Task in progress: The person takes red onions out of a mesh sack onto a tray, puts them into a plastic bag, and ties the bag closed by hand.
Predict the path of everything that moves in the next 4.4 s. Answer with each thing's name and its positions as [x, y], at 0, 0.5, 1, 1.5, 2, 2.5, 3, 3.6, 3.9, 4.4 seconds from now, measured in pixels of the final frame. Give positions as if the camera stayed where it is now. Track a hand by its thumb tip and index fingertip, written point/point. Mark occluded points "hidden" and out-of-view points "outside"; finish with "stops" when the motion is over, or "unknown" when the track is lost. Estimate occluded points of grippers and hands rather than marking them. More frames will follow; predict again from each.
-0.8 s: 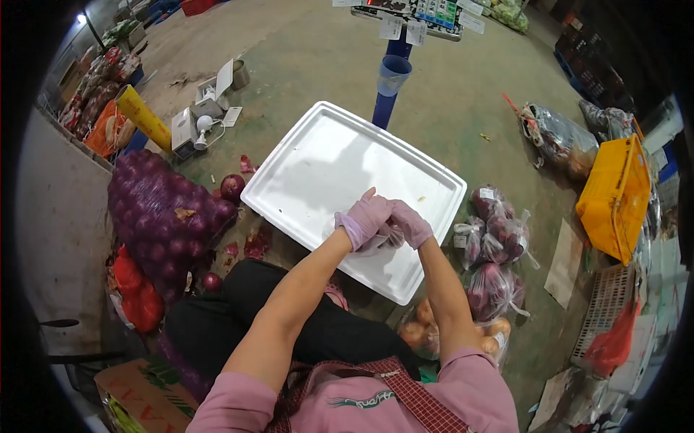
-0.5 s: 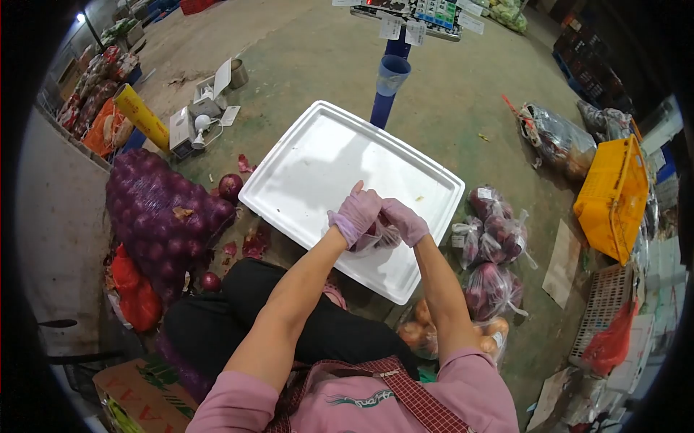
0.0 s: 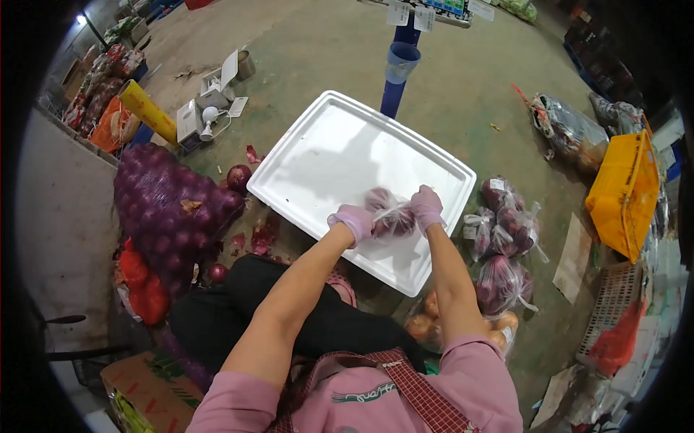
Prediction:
clear plastic bag of red onions: [389, 213] [387, 210] [383, 209] [375, 208] [378, 212] [376, 223] [376, 223] stops
left hand: [366, 226]/[361, 228] [380, 189]/[387, 196] [381, 194]/[380, 195] [384, 199]/[385, 196] [381, 197]/[384, 190] [373, 195]/[373, 193] [368, 195]/[368, 186] [368, 206]/[365, 199] [379, 207]/[370, 194] [369, 205]/[356, 190]
right hand: [417, 192]/[417, 194] [398, 189]/[394, 191] [386, 188]/[379, 178] [395, 210]/[389, 207] [377, 193]/[373, 190] [373, 201]/[366, 197] [373, 202]/[366, 199] [371, 207]/[366, 200] [372, 200]/[369, 198] [380, 199]/[380, 196]

